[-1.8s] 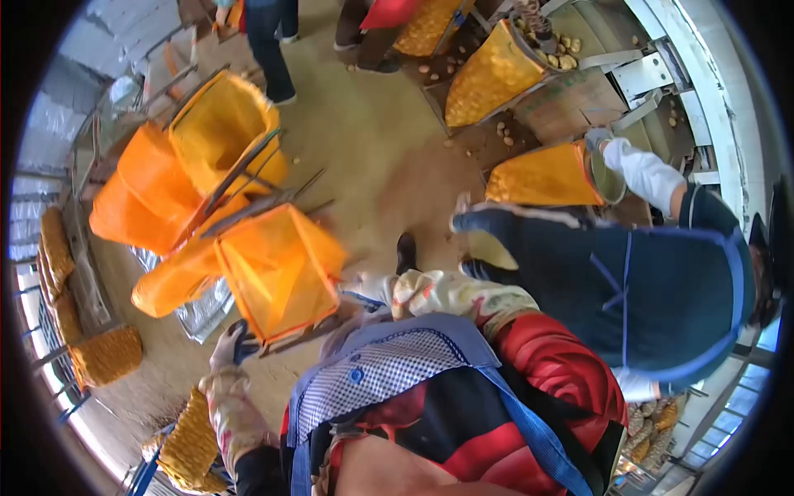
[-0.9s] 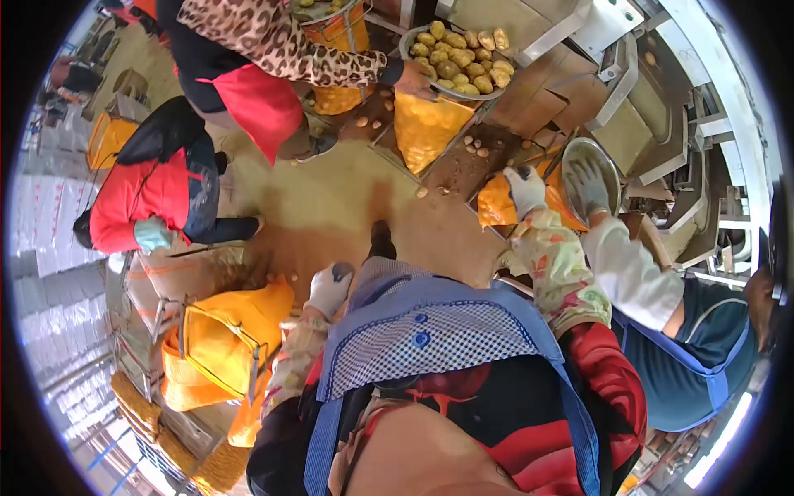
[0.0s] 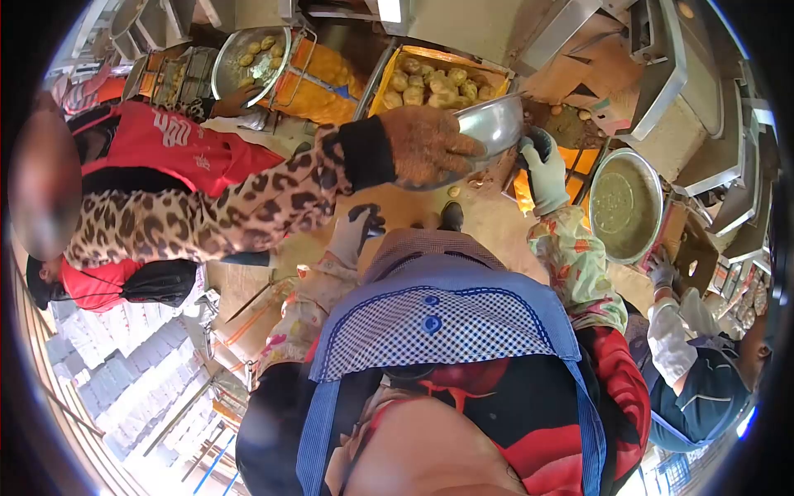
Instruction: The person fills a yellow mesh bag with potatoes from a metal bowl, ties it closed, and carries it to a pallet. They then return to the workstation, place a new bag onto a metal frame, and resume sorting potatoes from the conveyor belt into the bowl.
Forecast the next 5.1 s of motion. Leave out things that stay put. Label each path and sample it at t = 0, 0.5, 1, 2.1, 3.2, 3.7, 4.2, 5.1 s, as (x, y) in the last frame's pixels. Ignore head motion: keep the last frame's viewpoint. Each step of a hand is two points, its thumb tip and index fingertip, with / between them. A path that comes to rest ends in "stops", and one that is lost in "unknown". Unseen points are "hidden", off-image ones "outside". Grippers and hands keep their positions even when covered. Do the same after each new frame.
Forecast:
round metal bowl: (484, 130) (484, 130) (484, 130) hidden (458, 70) (477, 129) (651, 95) hidden
metal bag-holder frame: (382, 84) (382, 84) (382, 84) (382, 84) (382, 84) (425, 95) (467, 109) (456, 102)
left hand: (368, 210)/(377, 209) (416, 162)/(447, 142) (371, 156)/(389, 147) (417, 126)/(420, 99) (455, 149)/(454, 129) (427, 166)/(431, 157) (411, 119)/(404, 111) (434, 158)/(439, 128)
right hand: (523, 143)/(529, 131) (508, 150)/(511, 135) (479, 138)/(491, 128) (442, 140)/(443, 125) (470, 156)/(479, 143) (520, 182)/(519, 186) (649, 155)/(651, 143) outside

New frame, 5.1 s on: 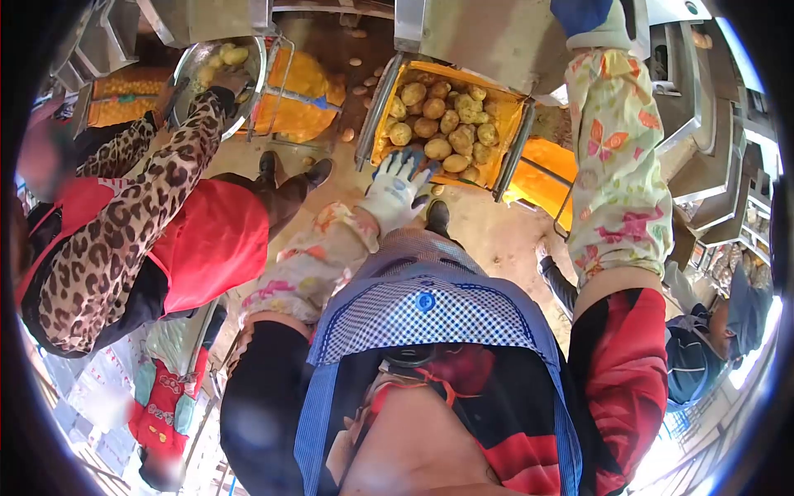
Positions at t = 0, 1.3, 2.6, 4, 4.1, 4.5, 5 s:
yellow mesh bag of potatoes: (447, 124) (437, 126) (425, 116) (425, 116) (425, 116) (442, 127) (438, 122)
metal bag-holder frame: (447, 126) (445, 133) (446, 82) (440, 124) (445, 125) (450, 126) (451, 133)
single potato: (438, 190) (438, 190) (440, 192) (468, 161) (462, 124) hidden hidden
left hand: (425, 197)/(428, 160) (398, 104)/(388, 114) (378, 103)/(374, 103) (379, 106)/(364, 109) (387, 107)/(373, 110) (392, 108)/(378, 108) (396, 115)/(383, 123)
right hand: outside (486, 150)/(492, 157) (425, 199)/(432, 201) (469, 166)/(467, 145) (458, 132)/(456, 115) (499, 161)/(509, 161) (491, 149)/(496, 161)

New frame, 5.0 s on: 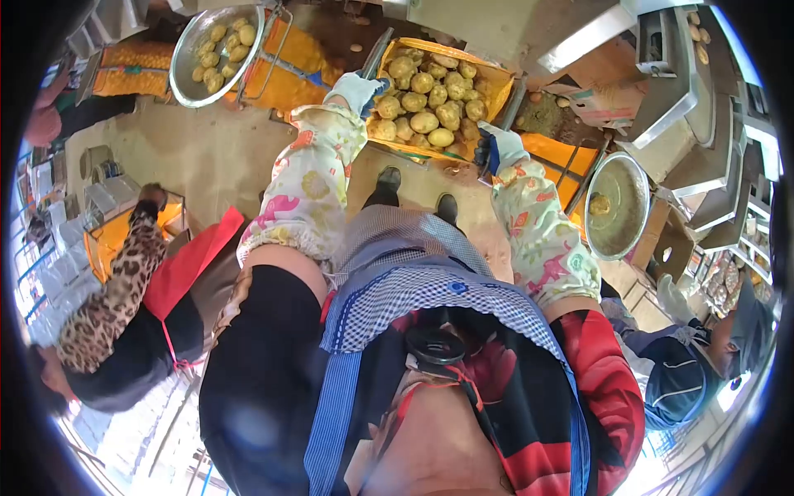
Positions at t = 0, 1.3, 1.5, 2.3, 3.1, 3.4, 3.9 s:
yellow mesh bag of potatoes: (432, 99) (416, 238) (418, 242) (456, 286) (483, 320) (487, 343) (498, 363)
metal bag-holder frame: (440, 102) (418, 287) (425, 292) (463, 333) (491, 360) (493, 380) (504, 397)
left hand: (388, 83)/(374, 90) (392, 316)/(393, 315) (401, 326)/(399, 321) (439, 362)/(435, 356) (474, 390)/(469, 383) (481, 401)/(476, 397) (497, 409)/(494, 405)
right hand: (481, 121)/(485, 134) (464, 276)/(474, 280) (469, 278)/(477, 280) (500, 319)/(504, 322) (521, 348)/(517, 337) (518, 370)/(520, 360) (540, 387)/(543, 374)

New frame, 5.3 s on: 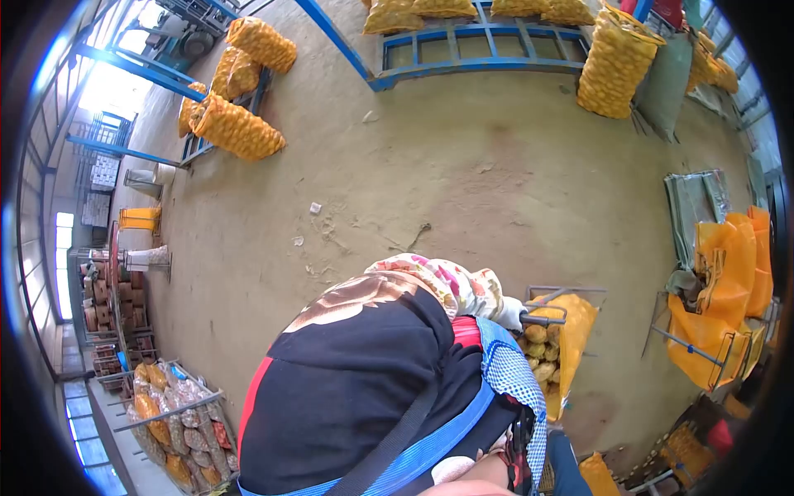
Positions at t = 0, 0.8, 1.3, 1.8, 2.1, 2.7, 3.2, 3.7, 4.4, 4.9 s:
yellow mesh bag of potatoes: (555, 347) (548, 348) (555, 356) (560, 335) (562, 299) (600, 207) (589, 226) (584, 232) (589, 227) (589, 227)
metal bag-holder frame: (548, 325) (535, 360) (554, 358) (563, 343) (562, 304) (601, 207) (588, 225) (582, 229) (586, 234) (590, 228)
left hand: (522, 332)/(520, 323) (514, 336)/(514, 330) (535, 337)/(531, 331) (528, 328)/(522, 321) (520, 303)/(518, 307) (583, 210)/(577, 219) (556, 239)/(546, 236) (544, 227)/(530, 235) (539, 229)/(528, 237) (542, 213)/(548, 232)
right hand: (558, 378)/(545, 385) (505, 393)/(513, 393) (534, 399)/(524, 404) (560, 380)/(548, 388) (588, 330)/(588, 344) (642, 207)/(647, 211) (630, 222)/(638, 223) (633, 225)/(625, 231) (646, 221)/(654, 226) (635, 215)/(635, 229)

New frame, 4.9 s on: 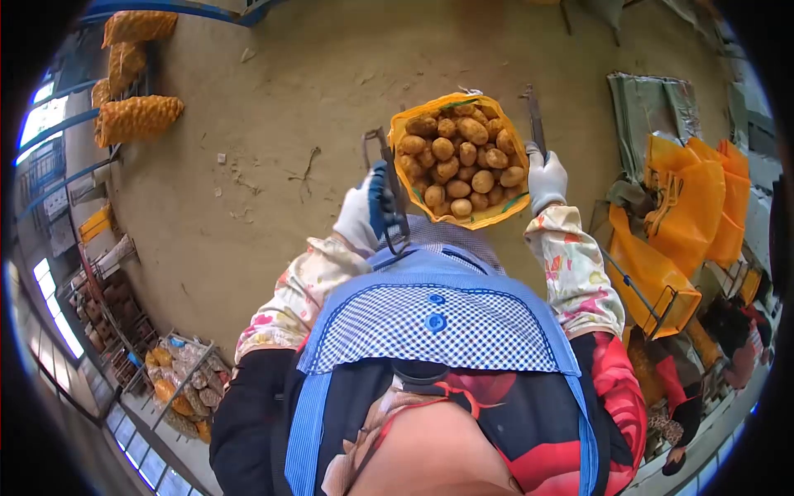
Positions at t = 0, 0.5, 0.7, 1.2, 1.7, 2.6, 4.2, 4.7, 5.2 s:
yellow mesh bag of potatoes: (459, 159) (459, 159) (459, 159) (459, 159) (479, 156) (468, 152) outside outside outside
metal bag-holder frame: (459, 164) (462, 170) (461, 166) (467, 154) outside stops
left hand: (376, 163)/(385, 186) (339, 178)/(343, 182) (278, 177)/(280, 180) (422, 102)/(418, 70) (442, 111)/(446, 104) (448, 101)/(450, 104) outside outside outside
right hand: (530, 144)/(537, 158) (550, 156)/(573, 164) (550, 163)/(579, 171) (546, 149)/(569, 164) (489, 212)/(500, 243) (496, 229)/(496, 220) outside outside (433, 18)/(434, 32)

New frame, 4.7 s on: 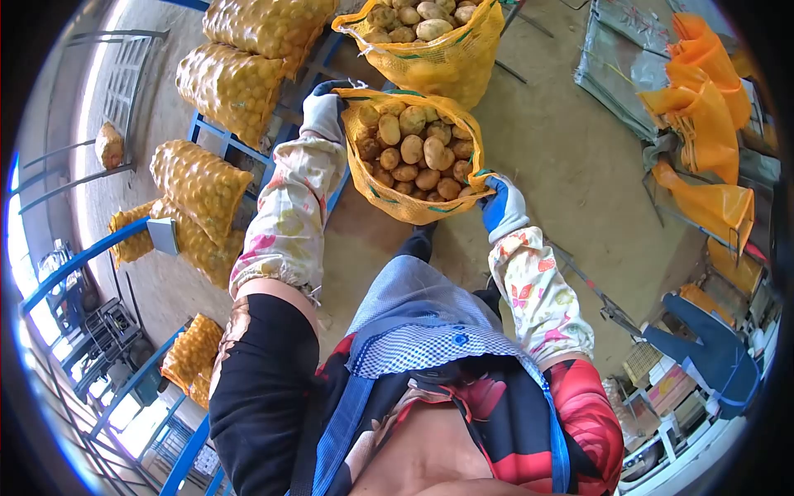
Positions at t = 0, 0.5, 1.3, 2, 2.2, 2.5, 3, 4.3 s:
metal bag-holder frame: (595, 298) (595, 298) (611, 380) (675, 385) (690, 383) (713, 357) (750, 327) (763, 214)
left hand: (340, 99)/(347, 82) (302, 139)/(303, 123) (543, 279)/(548, 274) (600, 226)/(598, 221) (639, 237)/(636, 234) (690, 304)/(687, 295) (722, 312)/(716, 311) (747, 241)/(744, 246)
right hand: (490, 179)/(484, 173) (490, 298)/(494, 295) (571, 353)/(564, 358) (648, 380)/(643, 389) (664, 373)/(659, 379) (690, 361)/(686, 365) (721, 340)/(718, 344) (756, 197)/(756, 196)

